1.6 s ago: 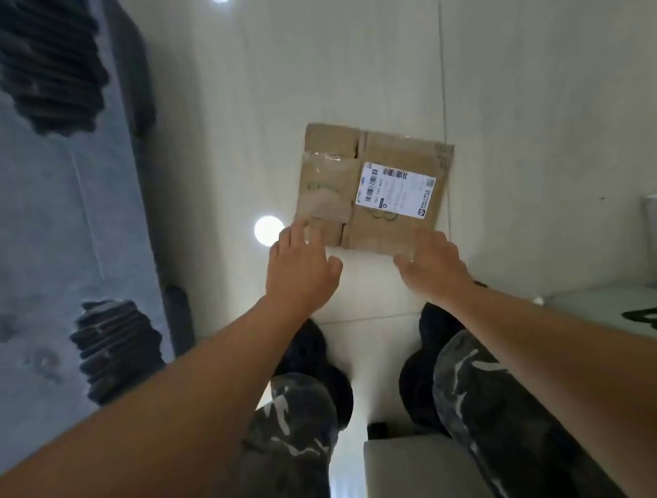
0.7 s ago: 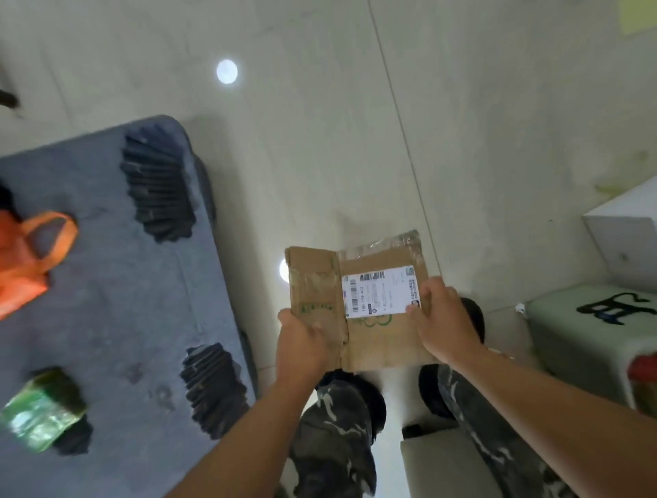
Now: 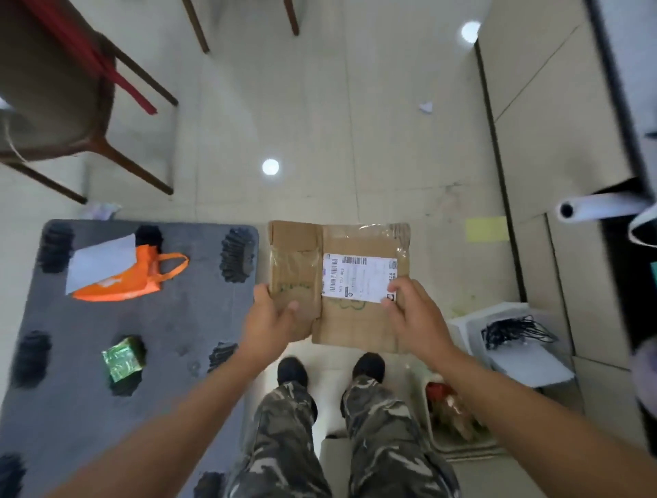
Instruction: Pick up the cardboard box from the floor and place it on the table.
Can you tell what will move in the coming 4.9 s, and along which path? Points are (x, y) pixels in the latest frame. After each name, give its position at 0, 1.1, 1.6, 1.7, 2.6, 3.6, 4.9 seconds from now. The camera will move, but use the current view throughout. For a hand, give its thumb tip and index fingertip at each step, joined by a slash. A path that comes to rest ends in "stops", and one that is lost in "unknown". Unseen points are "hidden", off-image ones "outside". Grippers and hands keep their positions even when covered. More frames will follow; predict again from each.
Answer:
cardboard box with white shipping label: (339, 283) (271, 78) outside outside outside outside outside
left hand: (293, 301)/(278, 295) (208, 100)/(196, 83) outside outside outside outside outside
right hand: (385, 300)/(387, 293) (349, 103)/(351, 86) (375, 7)/outside outside outside outside outside

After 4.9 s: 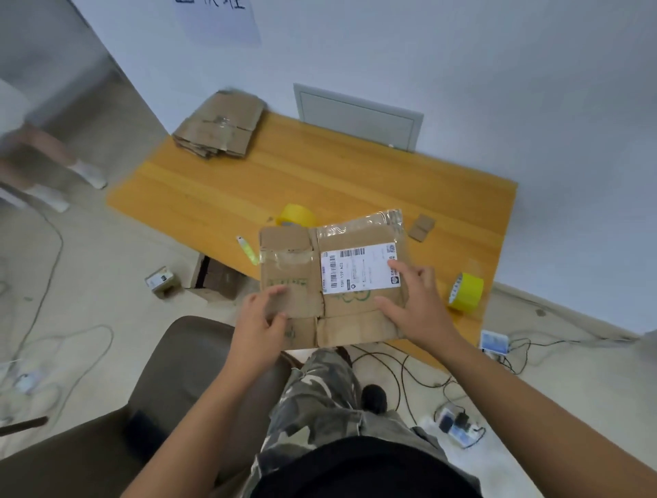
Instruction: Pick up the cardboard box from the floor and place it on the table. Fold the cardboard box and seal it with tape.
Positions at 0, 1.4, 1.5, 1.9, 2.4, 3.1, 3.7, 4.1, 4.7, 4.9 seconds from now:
cardboard box with white shipping label: (335, 282) (238, 162) (239, 173) (243, 190) (249, 199) (247, 200) (221, 171) (218, 181) (210, 185) (218, 185)
left hand: (281, 308)/(286, 284) (205, 163)/(213, 153) (210, 173)/(215, 166) (232, 188)/(236, 176) (242, 194)/(247, 181) (233, 189)/(229, 172) (188, 154)/(180, 135) (185, 161)/(183, 142) (185, 165)/(187, 154) (192, 162)/(200, 152)
right hand: (378, 297)/(390, 259) (253, 174)/(269, 162) (253, 184)/(269, 172) (243, 198)/(261, 186) (248, 205)/(266, 191) (251, 199)/(278, 188) (243, 166)/(275, 157) (241, 174)/(253, 172) (228, 178)/(233, 171) (239, 172)/(242, 166)

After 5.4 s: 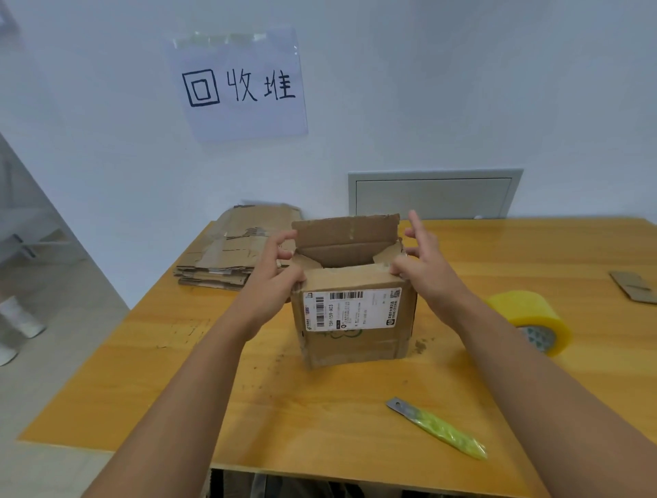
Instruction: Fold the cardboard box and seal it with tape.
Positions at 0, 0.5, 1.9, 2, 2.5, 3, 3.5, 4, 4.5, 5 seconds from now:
cardboard box with white shipping label: (353, 300) (354, 302) (357, 315) (356, 314) (361, 311) (360, 312) (366, 309) (373, 300) (369, 296) (405, 308)
large yellow packing tape roll: (526, 327) (526, 327) (526, 327) (526, 327) (526, 327) (526, 327) (514, 335) (510, 334) (503, 280) (449, 238)
left hand: (300, 272)/(302, 230) (301, 265)/(307, 252) (308, 301)/(311, 273) (308, 299)/(315, 272) (355, 307)/(343, 280) (363, 323)/(340, 290) (376, 325)/(350, 280) (381, 313)/(355, 270) (377, 309)/(354, 267) (369, 256)/(388, 270)
right hand: (390, 263)/(408, 212) (391, 260)/(394, 250) (387, 304)/(391, 267) (390, 305)/(392, 274) (387, 309)/(384, 283) (396, 301)/(395, 269) (467, 315)/(482, 295) (469, 310)/(483, 298) (470, 250)/(495, 255) (448, 188)/(462, 214)

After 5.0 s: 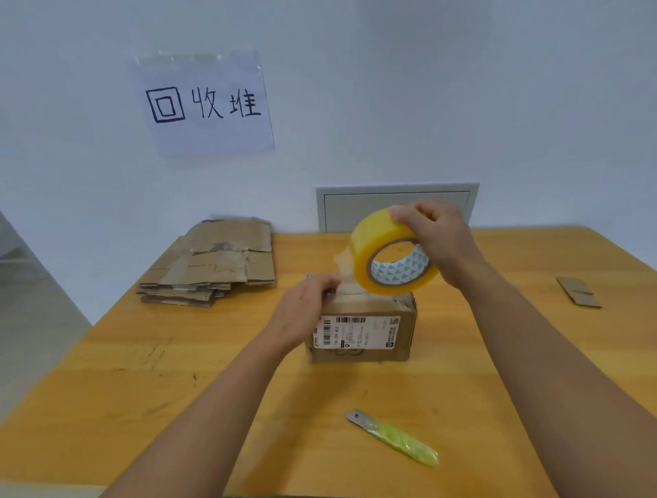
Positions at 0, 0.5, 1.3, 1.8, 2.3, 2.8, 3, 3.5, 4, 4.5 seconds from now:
large yellow packing tape roll: (395, 253) (384, 261) (377, 259) (396, 257) (392, 262) (386, 260) (384, 259) (384, 261) (385, 260) (412, 256)
left hand: (325, 271)/(346, 283) (332, 265)/(336, 281) (304, 275)/(310, 284) (290, 271)/(295, 275) (288, 263)/(293, 273) (290, 281)/(296, 295) (293, 283)/(298, 297) (293, 288)/(299, 296) (331, 300)/(322, 264) (332, 298)/(328, 275)
right hand: (392, 206)/(407, 230) (370, 235)/(384, 225) (388, 259)/(393, 244) (403, 243)/(422, 202) (405, 276)/(416, 241) (404, 261)/(412, 221) (401, 260)/(409, 220) (402, 265)/(413, 223) (395, 272)/(410, 236) (430, 258)/(441, 219)

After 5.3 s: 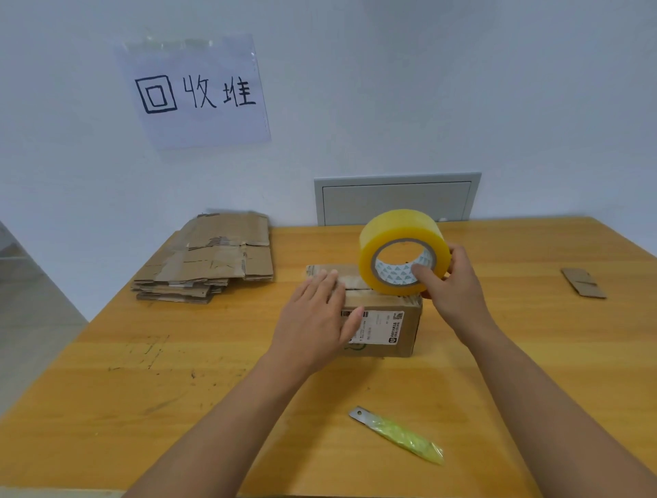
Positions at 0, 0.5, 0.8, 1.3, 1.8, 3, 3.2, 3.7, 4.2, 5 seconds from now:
cardboard box with white shipping label: (362, 311) (360, 310) (360, 311) (361, 311) (347, 305) (343, 303) (342, 302) (344, 299) (345, 298) (342, 287)
large yellow packing tape roll: (404, 254) (403, 253) (423, 250) (412, 251) (400, 247) (434, 260) (450, 265) (448, 278) (461, 300) (420, 308)
left hand: (359, 309)/(335, 297) (384, 308)/(361, 269) (384, 309)/(363, 273) (394, 320)/(364, 299) (380, 304)/(368, 267) (402, 305)/(391, 262) (396, 317)/(386, 287) (407, 291)/(403, 263) (402, 290)/(400, 268) (396, 286)/(395, 284)
right hand: (414, 263)/(427, 248) (419, 258)/(428, 242) (441, 253)/(448, 233) (422, 262)/(426, 255) (419, 253)/(424, 249) (446, 271)/(459, 262) (468, 273)/(478, 264) (460, 289)/(471, 280) (483, 309)/(495, 301) (439, 309)/(454, 292)

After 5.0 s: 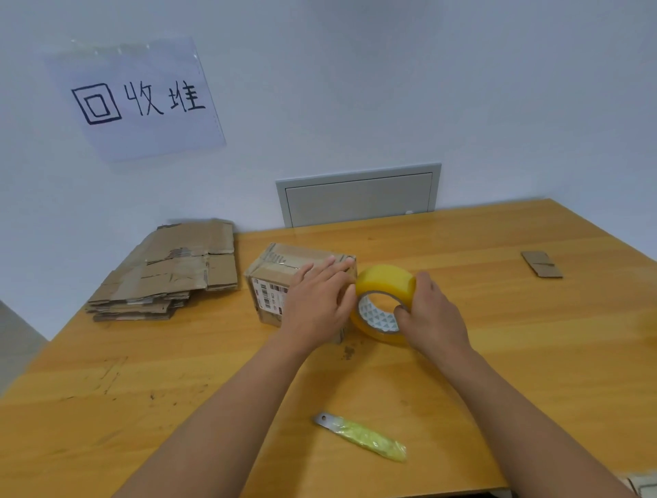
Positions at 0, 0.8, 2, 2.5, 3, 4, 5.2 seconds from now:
cardboard box with white shipping label: (300, 291) (293, 287) (286, 287) (284, 287) (284, 285) stops
large yellow packing tape roll: (386, 304) (428, 310) (494, 300) (456, 297) stops
yellow-green utility knife: (360, 436) (360, 436) (360, 436) (363, 432) (392, 334) (379, 284) (361, 350)
left hand: (353, 285)/(355, 282) (338, 273)/(340, 276) (329, 269)/(334, 266) (328, 273)/(333, 267) stops
right hand: (400, 304)/(414, 285) (444, 308)/(447, 264) (522, 313)/(580, 290) (357, 424)/(375, 420) (388, 332)/(382, 311) (359, 277)/(360, 272) (357, 355)/(353, 345)

